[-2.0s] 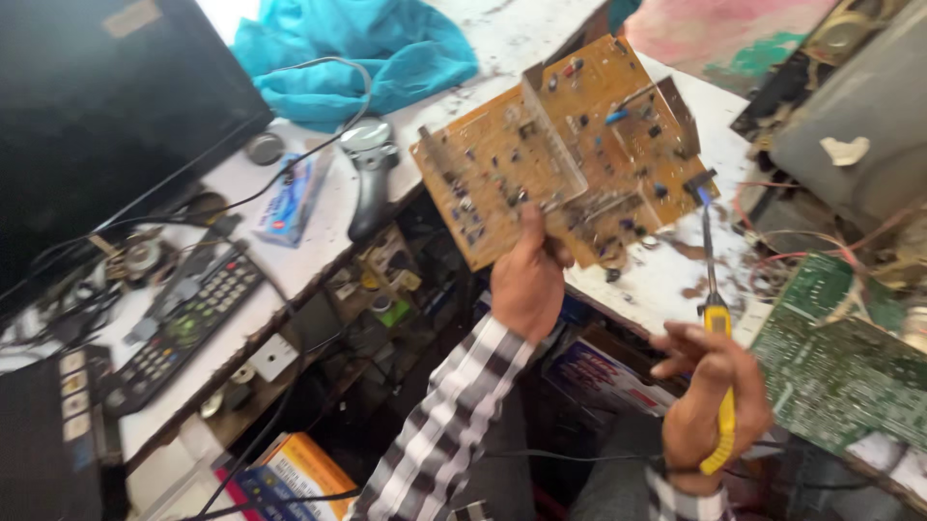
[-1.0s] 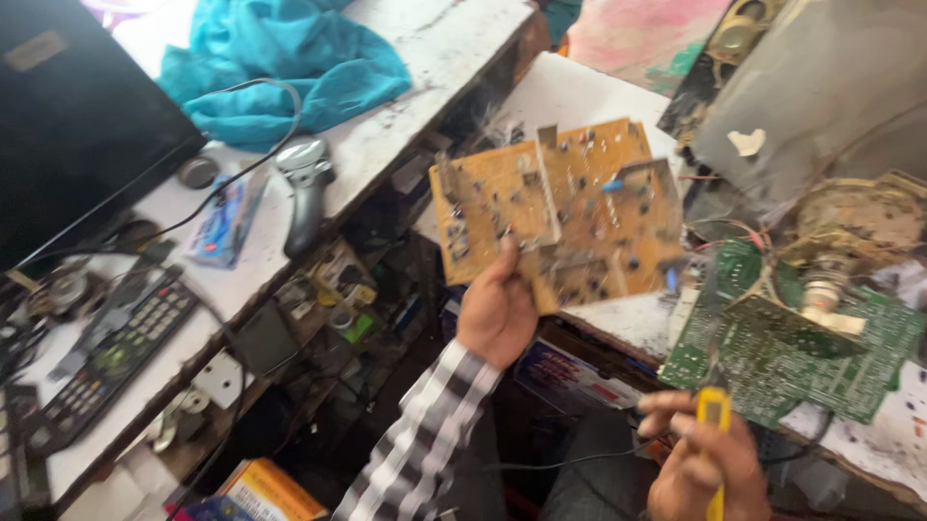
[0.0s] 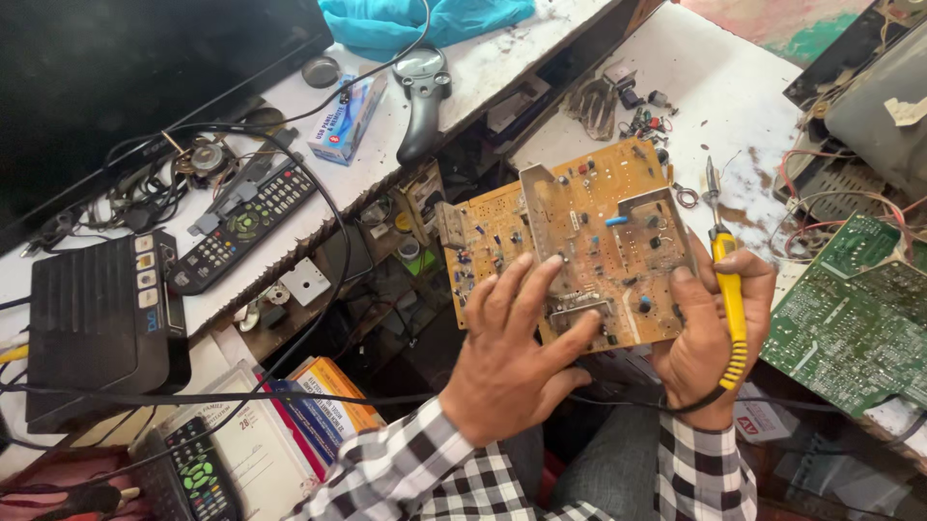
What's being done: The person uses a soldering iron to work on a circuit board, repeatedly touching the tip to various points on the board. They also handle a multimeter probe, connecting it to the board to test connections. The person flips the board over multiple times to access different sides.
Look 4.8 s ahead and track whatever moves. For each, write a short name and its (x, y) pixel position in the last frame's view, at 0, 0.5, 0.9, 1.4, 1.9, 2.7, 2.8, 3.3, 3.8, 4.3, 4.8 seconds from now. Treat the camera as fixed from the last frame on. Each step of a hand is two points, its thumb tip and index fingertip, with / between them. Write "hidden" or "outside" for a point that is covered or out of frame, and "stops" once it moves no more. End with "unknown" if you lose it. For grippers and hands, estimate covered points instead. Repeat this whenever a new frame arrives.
brown and green circuit board: (571, 249) (573, 258) (567, 293) (478, 329) (482, 332) (486, 327) (488, 326) (498, 315) stops
yellow soldering iron: (726, 260) (723, 259) (733, 276) (618, 410) (545, 391) (535, 389) (538, 388) (548, 389) (686, 338) (556, 377) (552, 376)
left hand: (586, 378)/(592, 321) (574, 369)/(587, 320) (531, 373)/(533, 324) (418, 328)/(438, 297) (402, 300)/(438, 295) (415, 308)/(453, 302) (420, 308)/(456, 302) (449, 301)/(466, 295) (441, 300)/(462, 298) stops
right hand: (684, 276)/(724, 263) (674, 279)/(715, 269) (774, 338)/(719, 277) (637, 420)/(625, 397) (560, 391)/(546, 379) (543, 394)/(535, 378) (549, 394)/(540, 379) (565, 385)/(551, 380) (713, 354)/(687, 343) (575, 374)/(556, 367) (570, 370)/(552, 370)

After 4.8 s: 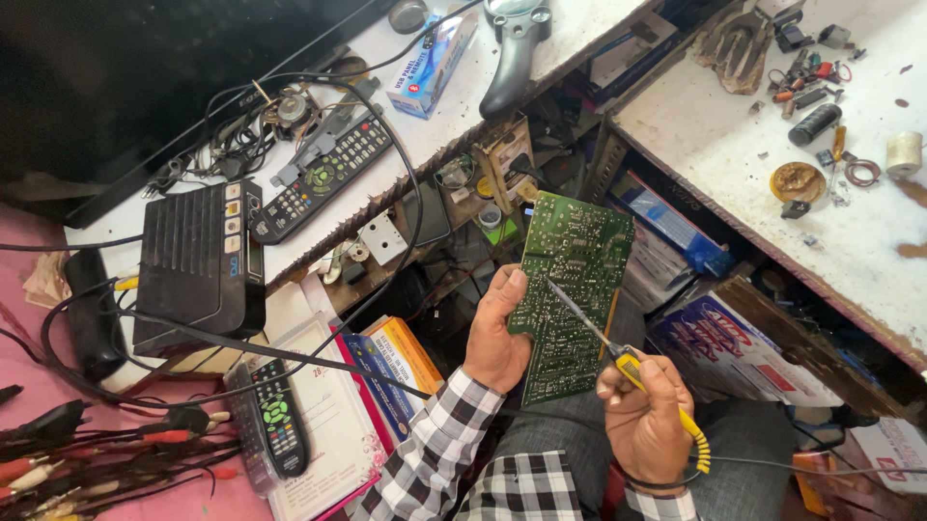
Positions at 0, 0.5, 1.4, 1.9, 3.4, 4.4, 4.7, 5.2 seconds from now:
brown and green circuit board: (572, 294) (573, 294) (574, 294) (574, 295) (585, 309) (569, 301) stops
yellow soldering iron: (632, 369) (628, 380) (638, 379) (631, 374) (593, 419) (641, 382) (635, 393) (627, 399)
left hand: (515, 274)/(535, 274) (521, 274)/(537, 272) (520, 275)/(539, 271) (520, 275)/(539, 273) (547, 293)/(561, 286) (510, 279)/(534, 276) (514, 281)/(535, 276) (521, 284)/(539, 280)
right hand: (655, 366)/(633, 363) (636, 384)/(630, 367) (654, 389)/(645, 369) (655, 376)/(637, 367) (574, 425)/(584, 401) (667, 382)/(649, 371) (642, 400)/(638, 384) (631, 406)/(634, 388)

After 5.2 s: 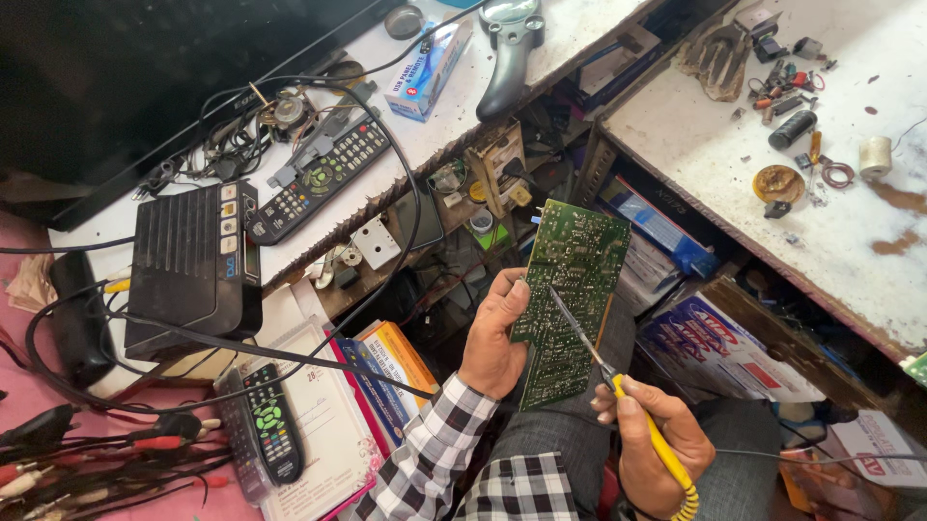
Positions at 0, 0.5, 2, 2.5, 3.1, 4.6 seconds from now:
brown and green circuit board: (569, 301) (568, 303) (567, 304) (568, 306) (563, 303) (613, 346)
yellow soldering iron: (623, 394) (622, 395) (593, 404) (602, 407) (752, 376) (757, 474)
left hand: (518, 282)/(535, 278) (515, 284)/(532, 279) (519, 289)/(534, 281) (527, 296)/(541, 285) (519, 293)/(529, 279) (656, 429)/(647, 362)
right hand: (627, 401)/(629, 382) (629, 399)/(626, 383) (590, 410)/(600, 394) (599, 414)/(608, 397) (784, 382)/(759, 385) (740, 469)/(737, 444)

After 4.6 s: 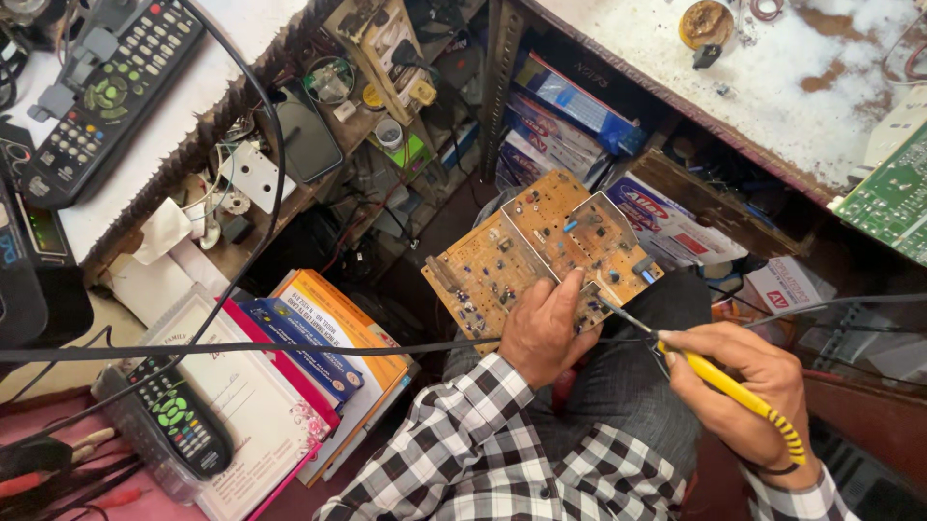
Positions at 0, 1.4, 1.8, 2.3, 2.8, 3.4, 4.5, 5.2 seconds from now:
brown and green circuit board: (542, 258) (536, 257) (535, 257) (533, 261) (583, 267) (593, 258) (495, 227) (508, 226)
yellow soldering iron: (692, 360) (685, 342) (716, 311) (767, 340) (729, 290) (708, 235) (652, 272) (604, 281)
left hand: (594, 333)/(578, 268) (587, 335)/(577, 270) (584, 337)/(575, 272) (582, 339)/(581, 303) (604, 334)/(584, 280) (574, 308)/(585, 291) (472, 180)/(486, 179) (470, 186)/(482, 180)
right hand: (677, 359)/(672, 335) (672, 351)/(647, 326) (694, 321)/(680, 310) (776, 340)/(757, 328) (706, 312)/(709, 290) (645, 265)/(689, 239) (660, 290)/(663, 250) (613, 282)/(601, 264)

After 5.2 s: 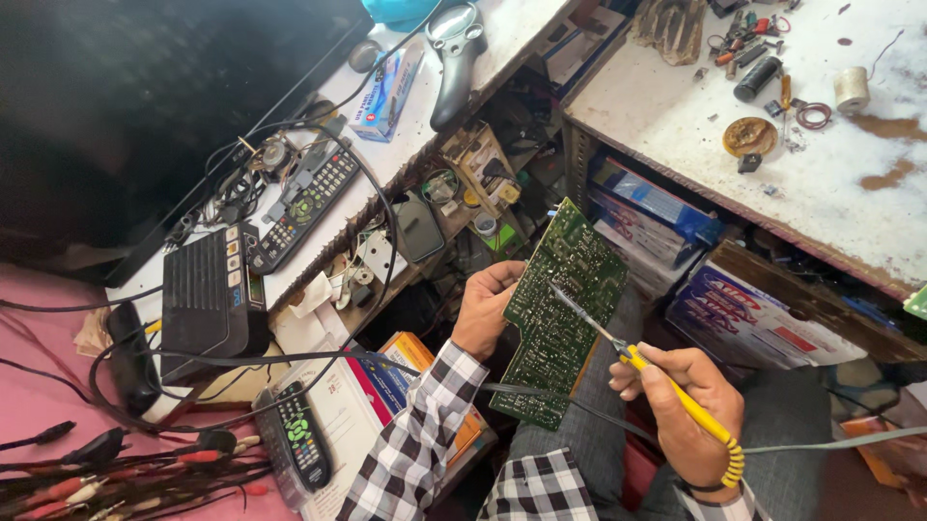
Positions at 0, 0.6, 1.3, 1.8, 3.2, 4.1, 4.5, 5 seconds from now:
brown and green circuit board: (561, 313) (564, 310) (563, 309) (561, 309) (565, 311) (535, 261) (555, 193) outside
yellow soldering iron: (645, 368) (643, 362) (632, 360) (627, 360) (631, 370) (659, 101) (637, 96) (637, 96)
left hand: (527, 278)/(539, 273) (529, 277)/(541, 273) (526, 276)/(538, 271) (526, 277)/(538, 271) (526, 276)/(537, 273) (518, 271)/(520, 264) (536, 250)/(540, 231) outside
right hand: (652, 369)/(642, 352) (656, 363)/(645, 347) (641, 361)/(632, 344) (630, 364)/(627, 346) (636, 381)/(639, 357) (655, 129)/(646, 92) (702, 248)/(636, 228) unknown

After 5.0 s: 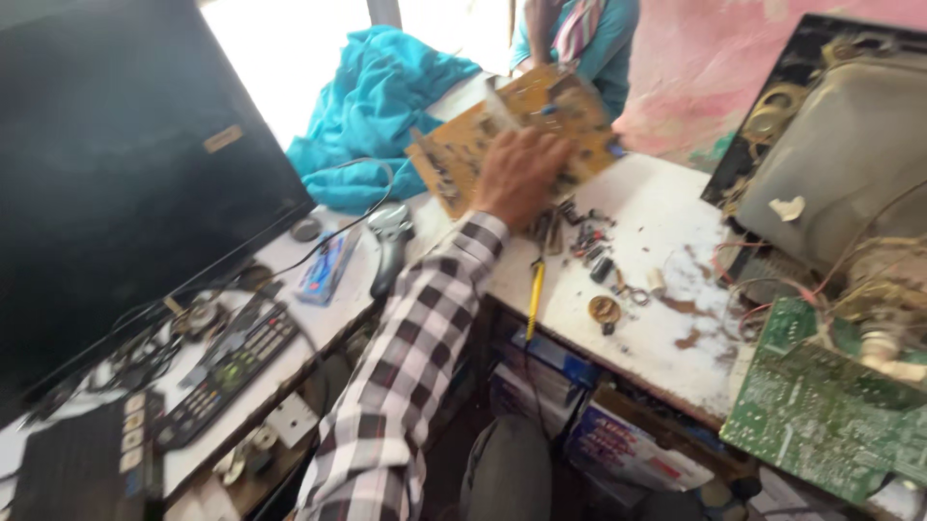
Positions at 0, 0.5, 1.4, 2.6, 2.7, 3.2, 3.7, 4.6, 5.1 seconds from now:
brown and green circuit board: (514, 142) (467, 169) (565, 201) stops
left hand: (552, 168)/(566, 148) (480, 169)/(479, 151) outside outside outside outside outside outside outside

